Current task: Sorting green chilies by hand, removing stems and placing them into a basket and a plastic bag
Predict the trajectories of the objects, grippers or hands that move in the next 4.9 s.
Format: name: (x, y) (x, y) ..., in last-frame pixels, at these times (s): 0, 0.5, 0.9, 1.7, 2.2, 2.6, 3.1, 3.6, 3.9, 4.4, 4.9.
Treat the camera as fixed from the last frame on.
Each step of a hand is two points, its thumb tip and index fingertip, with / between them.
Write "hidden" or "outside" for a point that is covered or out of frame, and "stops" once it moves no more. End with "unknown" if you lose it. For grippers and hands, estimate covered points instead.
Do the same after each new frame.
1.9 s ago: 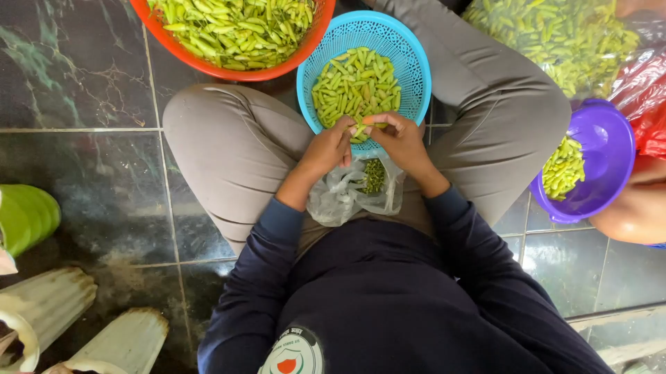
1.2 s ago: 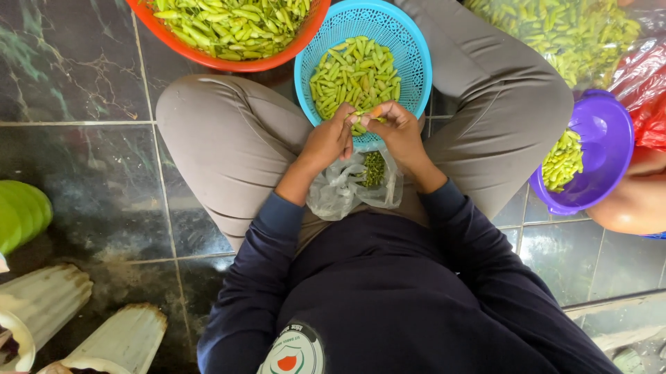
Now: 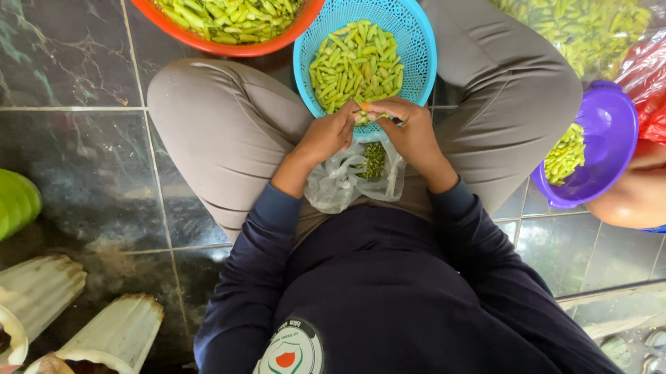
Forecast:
left hand: (353, 114)/(361, 112) (354, 116)/(365, 122) (346, 110)/(355, 105) (348, 111)/(354, 108) (345, 109)/(349, 100) (346, 106)/(356, 97) (359, 111)/(355, 97) (361, 110)/(367, 118) (352, 101)/(364, 98) (350, 111)/(363, 103) (354, 119)/(361, 95)
right hand: (372, 116)/(368, 102) (375, 116)/(371, 108) (382, 138)/(375, 131) (366, 115)/(365, 110) (379, 167)/(374, 161) (381, 129)/(372, 122) (368, 91)/(357, 85) (370, 99)/(368, 94) (392, 105)/(382, 92) (389, 119)/(377, 103) (369, 84)/(365, 66)

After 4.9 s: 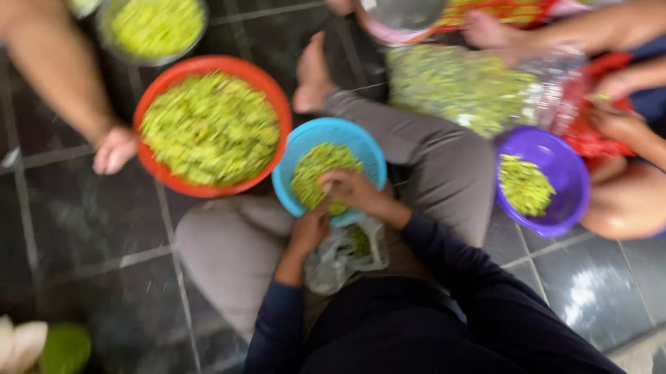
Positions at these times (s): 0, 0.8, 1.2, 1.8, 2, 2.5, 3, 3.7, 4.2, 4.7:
green chili: hidden (248, 154) (264, 156) (314, 204) hidden hidden hidden hidden hidden hidden
green chili: hidden hidden hidden hidden hidden hidden (255, 161) (341, 224) (337, 209) (341, 209)
left hand: (330, 219)/(331, 199) (334, 223)/(340, 214) (335, 219)/(342, 213) (327, 221)/(333, 210) (325, 220)/(332, 211) (333, 224)/(338, 215) (337, 220)/(343, 211) (332, 222)/(340, 213) (331, 208)/(335, 211) (335, 209)/(341, 215)
right hand: (327, 192)/(319, 182) (245, 157)/(245, 152) (262, 151)/(259, 144) (314, 195)/(306, 184) (298, 174)/(297, 167) (252, 165)/(238, 166) (255, 163)/(249, 158) (347, 216)/(344, 212) (342, 203)/(338, 203) (346, 206)/(342, 204)

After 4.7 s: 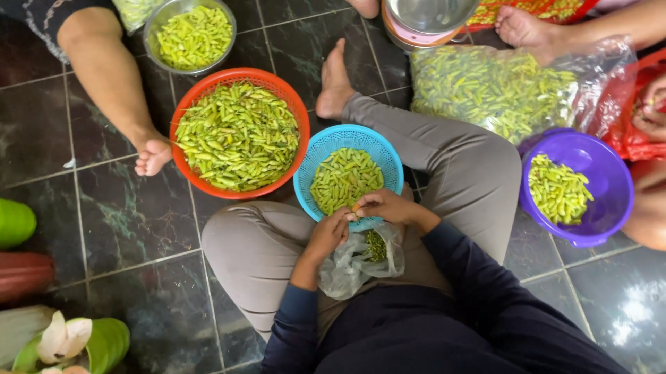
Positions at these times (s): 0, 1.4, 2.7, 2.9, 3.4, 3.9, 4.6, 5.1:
green chili: (354, 214) (334, 217) hidden hidden hidden hidden hidden hidden
left hand: (347, 214)/(354, 220) (333, 215)/(341, 204) (341, 221)/(348, 209) (343, 220)/(347, 207) (342, 220)/(349, 217) (337, 218)/(345, 212) (333, 222)/(326, 197) (334, 227)/(345, 220)
right hand: (359, 211)/(355, 209) (355, 215)/(348, 209) (347, 201)/(344, 201) (348, 209)/(348, 211) (347, 211)/(349, 211) (360, 222)/(359, 216) (325, 235)/(319, 225) (254, 172)/(248, 168)

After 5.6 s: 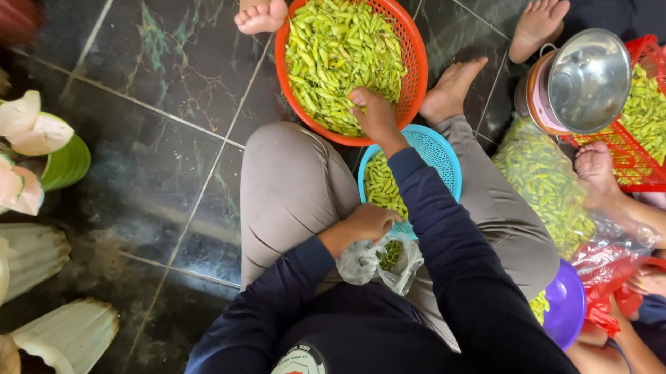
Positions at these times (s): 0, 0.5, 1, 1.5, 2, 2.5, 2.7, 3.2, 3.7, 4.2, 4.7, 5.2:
green chili: (352, 105) (387, 148) (402, 214) (414, 212) (405, 219) (396, 213) (393, 215) hidden hidden hidden hidden hidden
green chili: hidden hidden hidden hidden hidden hidden hidden (390, 132) (409, 215) (408, 214) (405, 214) (401, 215)
left hand: (391, 221)/(400, 219) (388, 217)/(397, 213) (402, 215)/(408, 207) (408, 218)/(407, 212) (404, 217)/(407, 217) (395, 216)/(395, 208) (393, 218)/(390, 212) (397, 215)/(398, 189) (405, 216)/(404, 204) (406, 217)/(407, 205) (398, 214)/(406, 204) (400, 218)/(401, 212)
right hand: (352, 107)/(350, 94) (390, 144)/(390, 133) (414, 216)/(414, 209) (425, 212)/(427, 207) (430, 221)/(436, 218) (399, 154)/(398, 145) (361, 116)/(355, 105) (399, 140)/(400, 130) (419, 216)/(416, 211) (416, 212)/(421, 210) (418, 220)/(420, 214) (400, 160)/(400, 151)

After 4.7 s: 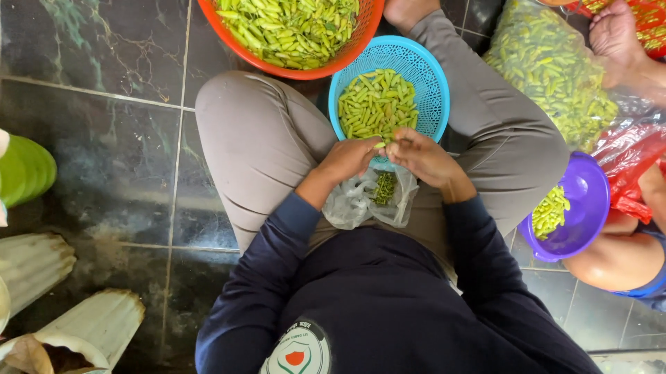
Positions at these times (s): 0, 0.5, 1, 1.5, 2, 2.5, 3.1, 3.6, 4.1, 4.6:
green chili: hidden hidden (298, 31) (359, 75) (382, 142) (385, 147) (381, 148) stops
right hand: (394, 149)/(396, 142) (356, 83)/(354, 72) (309, 48)/(300, 30) (369, 71)/(370, 62) (393, 144)/(395, 135) (394, 147)/(392, 130) (402, 156)/(402, 152) (385, 148)/(386, 141) (386, 149)/(393, 145) (392, 148)/(398, 144)

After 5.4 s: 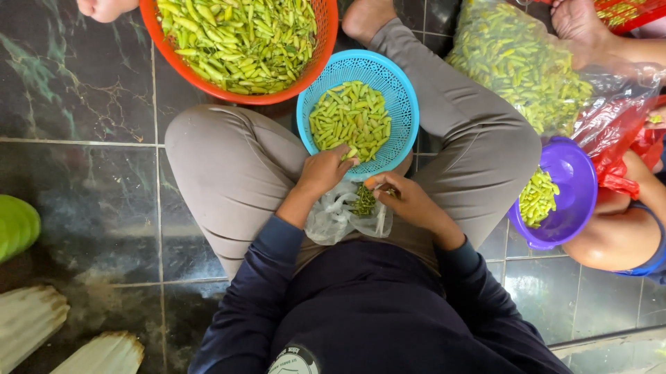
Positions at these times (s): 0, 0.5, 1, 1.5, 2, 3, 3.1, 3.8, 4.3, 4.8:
green chili: hidden hidden (372, 158) (351, 158) stops
left hand: (352, 157)/(348, 144) (350, 163)/(344, 137) (351, 163)/(348, 140) (347, 156)/(347, 151) (347, 158)/(348, 152) (352, 164)/(352, 158) stops
right hand: (374, 195)/(368, 184) (391, 167)/(387, 149) (377, 155)/(382, 143) (353, 151)/(354, 143) (363, 162)/(363, 154) (360, 160)/(356, 155) (360, 160)/(356, 155) (390, 131)/(390, 120) (390, 132)/(390, 119) (376, 144)/(373, 134)

